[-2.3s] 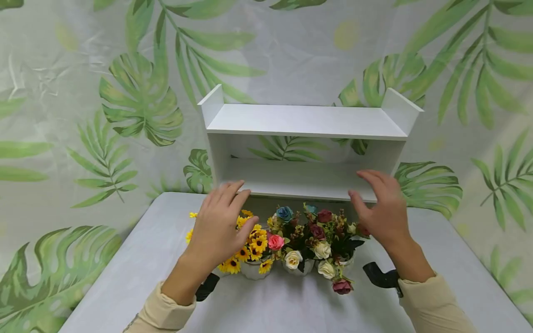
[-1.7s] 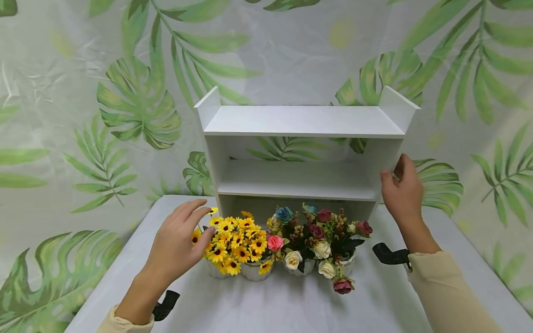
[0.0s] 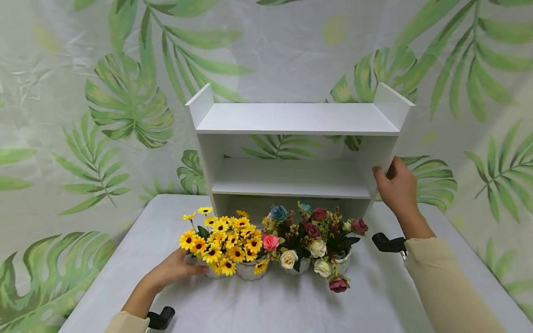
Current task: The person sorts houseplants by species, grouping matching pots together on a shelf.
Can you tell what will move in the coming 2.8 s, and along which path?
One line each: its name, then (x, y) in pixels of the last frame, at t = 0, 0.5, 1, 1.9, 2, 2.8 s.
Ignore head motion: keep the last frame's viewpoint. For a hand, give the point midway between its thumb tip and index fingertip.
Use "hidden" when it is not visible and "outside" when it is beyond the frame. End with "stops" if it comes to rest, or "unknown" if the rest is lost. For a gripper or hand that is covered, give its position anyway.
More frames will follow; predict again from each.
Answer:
yellow sunflowers in white ribbed pot: (210, 248) (209, 247) (209, 247) (184, 223) (182, 211) hidden
left hand: (212, 252) (220, 255) (221, 252) (197, 226) (193, 217) unknown

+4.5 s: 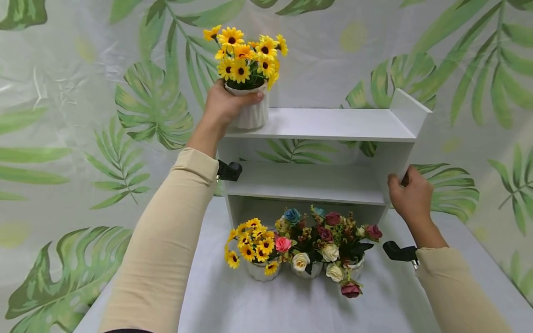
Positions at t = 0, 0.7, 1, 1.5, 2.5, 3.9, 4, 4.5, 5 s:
left hand: (254, 88) (253, 91) (250, 90) (232, 119) (257, 272) (269, 256) (270, 255) (273, 254) (268, 249)

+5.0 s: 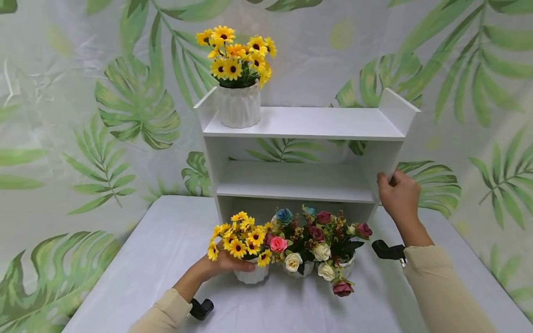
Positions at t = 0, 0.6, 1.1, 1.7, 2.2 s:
yellow sunflowers in twine-trimmed white pot: (244, 248) (225, 214) (213, 173) (225, 149) (240, 115)
left hand: (260, 250) (241, 221) (230, 183) (237, 155) (258, 123)

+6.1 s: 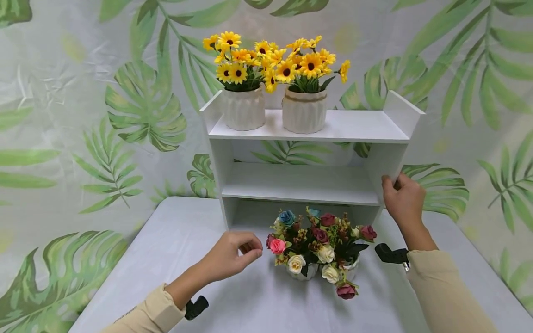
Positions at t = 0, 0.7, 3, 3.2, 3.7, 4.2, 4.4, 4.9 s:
pink, blue and cream roses in white pot: (298, 247) (298, 247) (294, 243) (289, 239) (269, 225) (263, 212) (261, 201) (259, 177)
left hand: (267, 251) (286, 261) (303, 244) (297, 243) (280, 230) (272, 222) (270, 212) (267, 186)

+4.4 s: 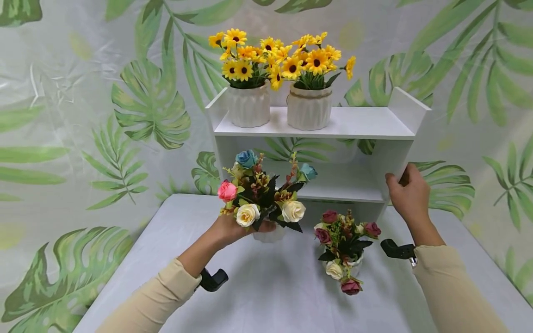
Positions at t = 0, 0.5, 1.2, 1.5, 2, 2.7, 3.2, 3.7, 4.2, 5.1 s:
pink, blue and cream roses in white pot: (266, 198) (264, 174) (261, 161) (259, 163) stops
left hand: (275, 209) (272, 183) (268, 160) (265, 158) (262, 161) (258, 171) (293, 218) (331, 251) (340, 248) (340, 253)

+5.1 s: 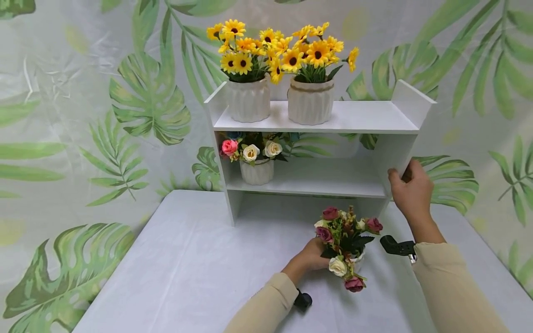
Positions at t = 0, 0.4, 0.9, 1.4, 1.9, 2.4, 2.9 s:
burgundy and cream roses in white pot: (346, 246) (338, 242) (306, 213) (313, 185) (311, 170) (311, 166) (316, 164)
left hand: (341, 249) (333, 245) (305, 216) (300, 190) (307, 185) (308, 174) (312, 160)

